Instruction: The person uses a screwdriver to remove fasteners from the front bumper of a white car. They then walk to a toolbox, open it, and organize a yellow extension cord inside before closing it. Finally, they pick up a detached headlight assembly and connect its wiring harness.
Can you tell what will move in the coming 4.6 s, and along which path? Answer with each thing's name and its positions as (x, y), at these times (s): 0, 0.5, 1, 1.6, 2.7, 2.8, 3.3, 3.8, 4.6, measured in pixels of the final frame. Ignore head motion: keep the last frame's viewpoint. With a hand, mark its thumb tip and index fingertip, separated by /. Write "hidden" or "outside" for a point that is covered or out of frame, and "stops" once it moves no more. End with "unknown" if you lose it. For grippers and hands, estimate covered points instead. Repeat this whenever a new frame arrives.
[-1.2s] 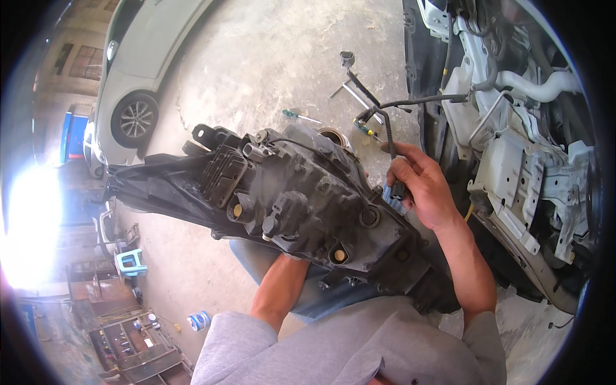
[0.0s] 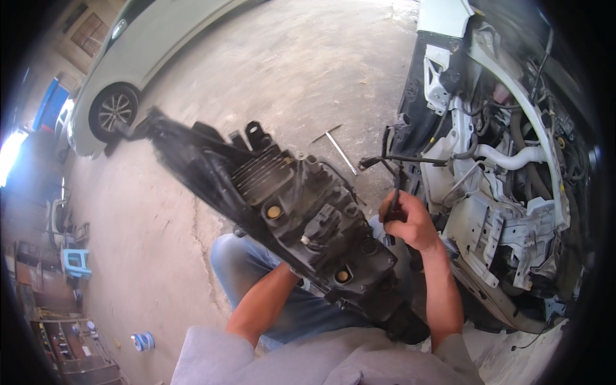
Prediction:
black wiring harness with connectors: (397, 164) (401, 165) (384, 147) (381, 145) (378, 147) (375, 150) (367, 159) (363, 164) (376, 163)
right hand: (388, 226)/(386, 213) (388, 222)/(381, 197) (364, 181)/(360, 169) (356, 173)/(361, 175) (366, 181)/(368, 174) (365, 188)/(372, 176) (367, 209)/(368, 185) (366, 208)/(368, 191) (367, 126)/(364, 115)

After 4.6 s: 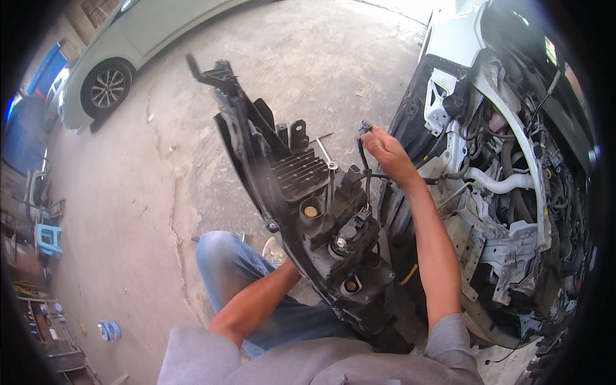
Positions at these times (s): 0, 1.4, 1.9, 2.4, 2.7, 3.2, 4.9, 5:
black wiring harness with connectors: (370, 173) (383, 153) (378, 155) (380, 156) (376, 147) (376, 149) (379, 160) (379, 160)
right hand: (367, 136)/(363, 126) (390, 166)/(392, 144) (385, 159)/(381, 138) (382, 155)/(366, 134) (383, 161)/(377, 147) (388, 161)/(384, 156) (373, 143)/(361, 129) (373, 143)/(361, 129)

